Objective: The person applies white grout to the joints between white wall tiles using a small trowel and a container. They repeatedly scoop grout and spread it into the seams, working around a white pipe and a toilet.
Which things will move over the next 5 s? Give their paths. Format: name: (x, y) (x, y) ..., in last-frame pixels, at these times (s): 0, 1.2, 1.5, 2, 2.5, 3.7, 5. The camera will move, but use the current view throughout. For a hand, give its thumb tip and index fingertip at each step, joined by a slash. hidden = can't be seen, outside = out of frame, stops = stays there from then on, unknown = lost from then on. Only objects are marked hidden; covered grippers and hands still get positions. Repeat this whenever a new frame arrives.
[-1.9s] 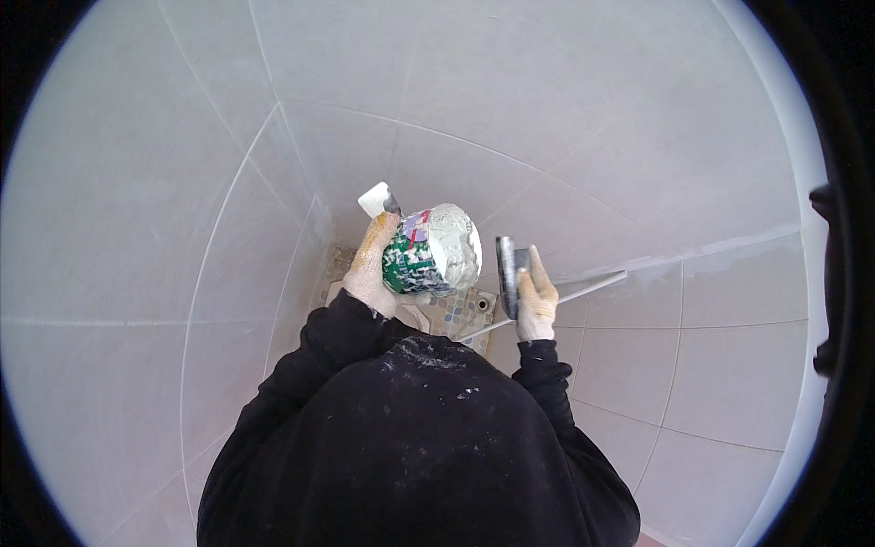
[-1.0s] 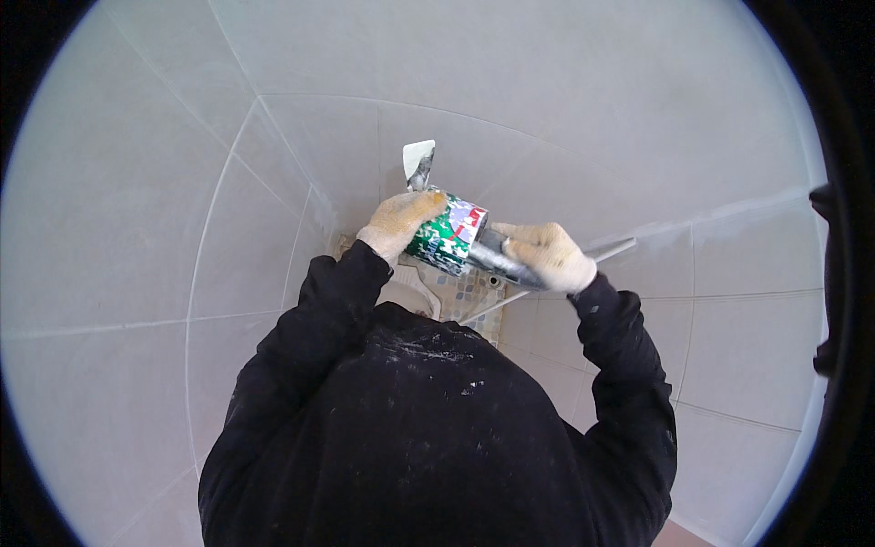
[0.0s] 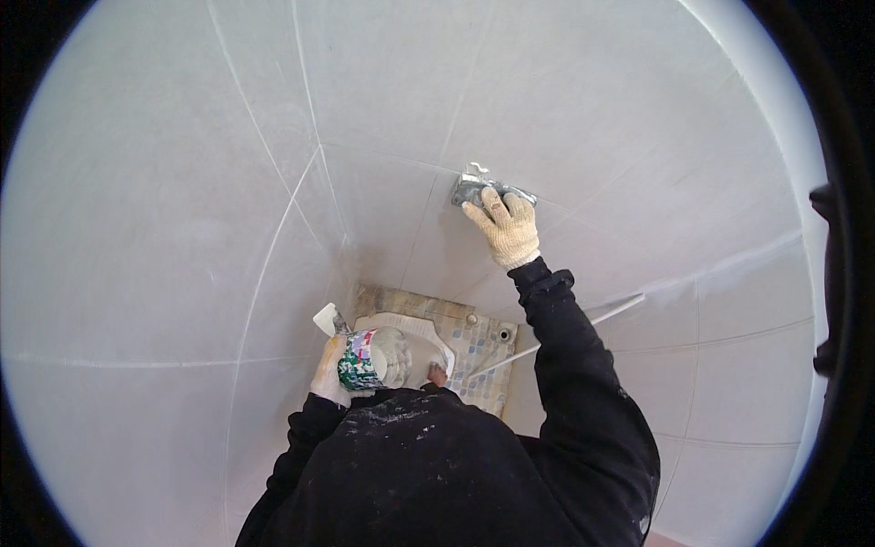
green patterned grout container: (372, 360) (374, 358) (376, 355) (377, 354) (371, 353) (353, 379) (364, 368)
dark rectangular grout float: (492, 194) (509, 241) (495, 205) (517, 224) (517, 214) (555, 248) (539, 248)
small metal putty knife: (334, 324) (337, 323) (340, 323) (343, 319) (338, 318) (316, 345) (334, 330)
left hand: (338, 335)/(351, 332) (335, 332)/(358, 330) (336, 331)/(361, 330) (340, 327)/(358, 328) (334, 327)/(358, 329) (311, 355)/(342, 352) (325, 338)/(359, 339)
right hand: (487, 226)/(467, 206) (507, 258)/(488, 240) (500, 230)/(488, 207) (508, 252)/(488, 237) (515, 244)/(516, 218) (551, 269)/(564, 251) (552, 244)/(564, 241)

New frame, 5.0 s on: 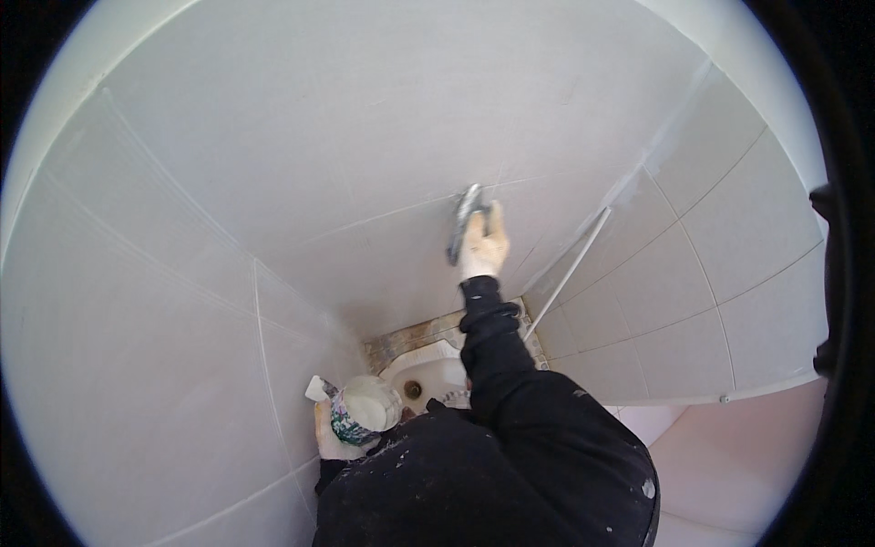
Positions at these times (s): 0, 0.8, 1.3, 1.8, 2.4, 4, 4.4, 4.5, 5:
green patterned grout container: (365, 410) (374, 409) (372, 408) (373, 385) (296, 467) (275, 349) (304, 343) (312, 354) (329, 382)
dark rectangular grout float: (466, 224) (429, 232) (482, 231) (481, 291) (498, 292) (352, 333) (443, 282) (454, 291) (430, 390)
small metal putty knife: (323, 390) (330, 391) (328, 393) (329, 374) (247, 457) (220, 324) (245, 311) (251, 323) (261, 358)
left hand: (318, 400)/(349, 388) (327, 401)/(358, 386) (322, 404)/(358, 383) (317, 399)/(345, 373) (253, 505)/(260, 465) (218, 343)/(245, 328) (244, 338)/(267, 324) (252, 345)/(273, 330) (260, 382)/(287, 356)
right hand: (474, 214)/(487, 205) (438, 219)/(443, 212) (489, 220)/(489, 215) (496, 260)/(453, 274) (488, 290)/(475, 296) (394, 339)/(331, 305) (440, 271)/(421, 253) (450, 262)/(427, 265) (457, 391)/(408, 346)

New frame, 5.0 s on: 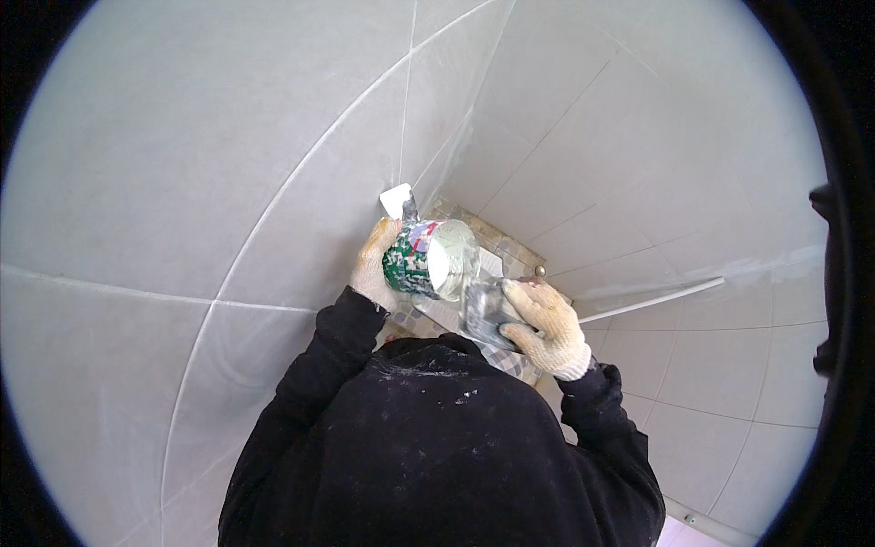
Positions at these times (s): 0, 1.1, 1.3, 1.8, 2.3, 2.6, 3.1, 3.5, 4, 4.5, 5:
green patterned grout container: (431, 258) (416, 255) (408, 265) (419, 256) (412, 225) (413, 232) (419, 233) (409, 227) (412, 219) (421, 218) (420, 221)
dark rectangular grout float: (496, 315) (525, 264) (536, 264) (472, 279) (477, 308) (436, 276) (451, 267) (462, 289) (423, 266) (417, 270) (426, 289)
small metal putty knife: (402, 206) (398, 203) (408, 204) (420, 204) (446, 252) (433, 234) (443, 227) (421, 252) (429, 221) (427, 225) (433, 248)
left hand: (389, 219)/(417, 220) (386, 217)/(400, 218) (372, 214)/(418, 227) (380, 204)/(417, 219) (376, 191)/(405, 198) (389, 194)/(416, 205) (390, 189)/(420, 202) (360, 192)/(417, 182) (358, 186)/(418, 179) (379, 173)/(431, 178) (377, 174)/(427, 183)
right hand: (507, 328)/(510, 282) (532, 279)/(532, 250) (545, 272)/(549, 254) (486, 275)/(466, 262) (479, 307)/(493, 276) (439, 293)/(455, 252) (457, 281)/(467, 241) (456, 271)/(467, 270) (427, 283)/(449, 257) (433, 296)/(450, 264) (438, 308)/(451, 277)

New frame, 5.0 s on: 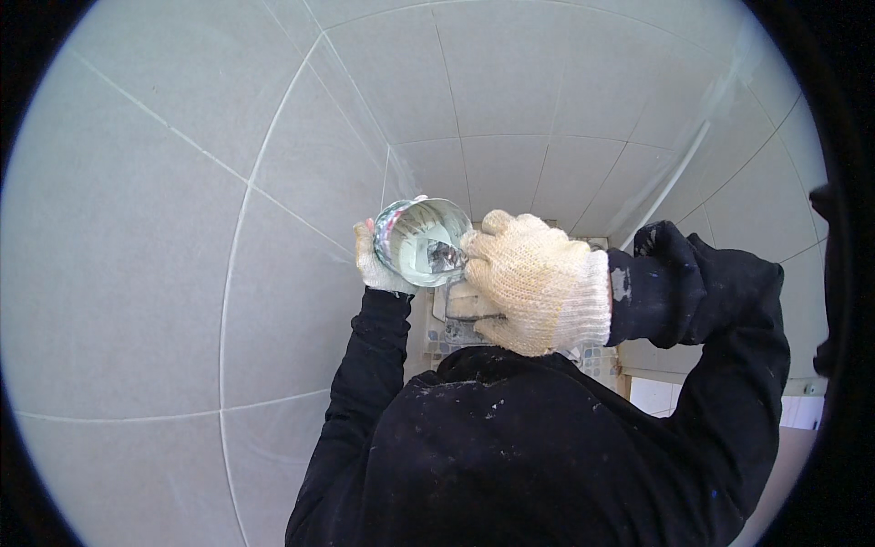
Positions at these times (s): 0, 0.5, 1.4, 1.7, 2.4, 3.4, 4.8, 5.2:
green patterned grout container: (421, 242) (424, 250) (435, 233) (407, 242) (423, 248) (416, 237) (405, 262) (451, 282)
dark rectangular grout float: (462, 304) (473, 309) (539, 268) (554, 277) (558, 268) (540, 248) (544, 230) (517, 272)
small metal putty knife: (444, 256) (452, 260) (453, 219) (491, 238) (481, 265) (461, 241) (489, 211) (438, 243)
left hand: (351, 219)/(406, 201) (363, 215)/(426, 205) (382, 225)/(428, 209) (357, 235)/(397, 221) (357, 235)/(399, 217) (358, 226)/(388, 217) (359, 255)/(395, 241) (398, 270)/(439, 255)
right hand: (487, 316)/(482, 275) (502, 316)/(495, 284) (543, 269)/(525, 228) (569, 291)/(554, 244) (563, 243)/(521, 261) (537, 229)/(494, 255) (544, 229)/(521, 228) (529, 264)/(494, 263)

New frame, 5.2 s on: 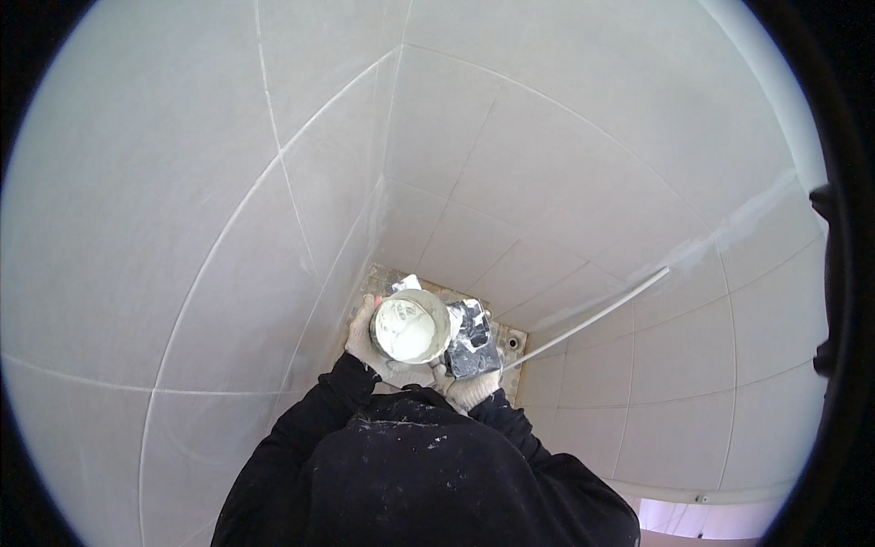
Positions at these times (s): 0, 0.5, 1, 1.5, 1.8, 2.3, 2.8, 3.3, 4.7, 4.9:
green patterned grout container: (410, 327) (396, 318) (393, 324) (402, 324) (376, 355) (383, 389) (373, 390) (365, 393) stops
dark rectangular grout float: (472, 341) (484, 333) (442, 342) (459, 350) (474, 335) (472, 213) (519, 221) (500, 203) (482, 218) (468, 235)
small metal putty knife: (409, 284) (373, 283) (375, 280) (388, 281) (358, 323) (365, 363) (354, 367) stops
left hand: (364, 295)/(407, 297) (351, 291)/(386, 291) (375, 284)/(385, 289) (386, 287)/(398, 294) (351, 321)/(367, 321) (355, 369)/(374, 367) (345, 369)/(368, 368) (333, 370)/(362, 366) (333, 379)/(364, 372) (332, 379)/(359, 372)
right hand: (484, 337)/(455, 325) (502, 330)/(475, 320) (450, 337)/(442, 306) (462, 352)/(455, 341) (482, 330)/(468, 313) (486, 231)/(453, 223) (519, 231)/(502, 210) (498, 205)/(523, 188) (470, 224)/(485, 208) (471, 231)/(493, 230)

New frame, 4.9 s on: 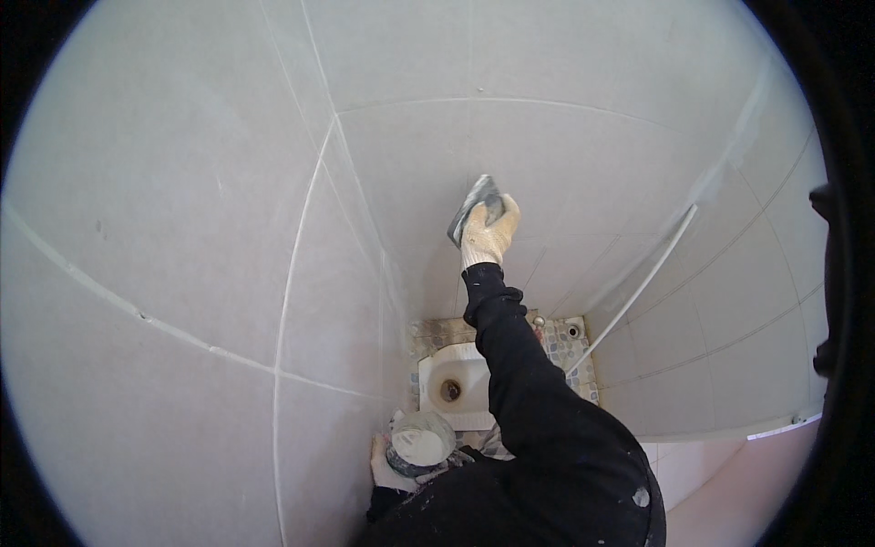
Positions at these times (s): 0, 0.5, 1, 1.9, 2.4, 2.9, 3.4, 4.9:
dark rectangular grout float: (476, 209) (434, 200) (483, 171) (470, 186) (464, 254) (440, 266) (473, 231) (471, 255)
left hand: (375, 433)/(408, 416) (374, 434)/(410, 423) (374, 437)/(416, 425) (376, 440)/(414, 426) (380, 445)/(411, 437) (378, 438)/(412, 432) (382, 435)/(414, 431) (375, 431)/(408, 427)
right hand: (476, 203)/(502, 191) (434, 198)/(464, 183) (473, 179)/(479, 151) (459, 199)/(464, 172) (463, 250)/(473, 230) (438, 256)/(451, 237) (466, 240)/(462, 219) (470, 254)/(478, 239)

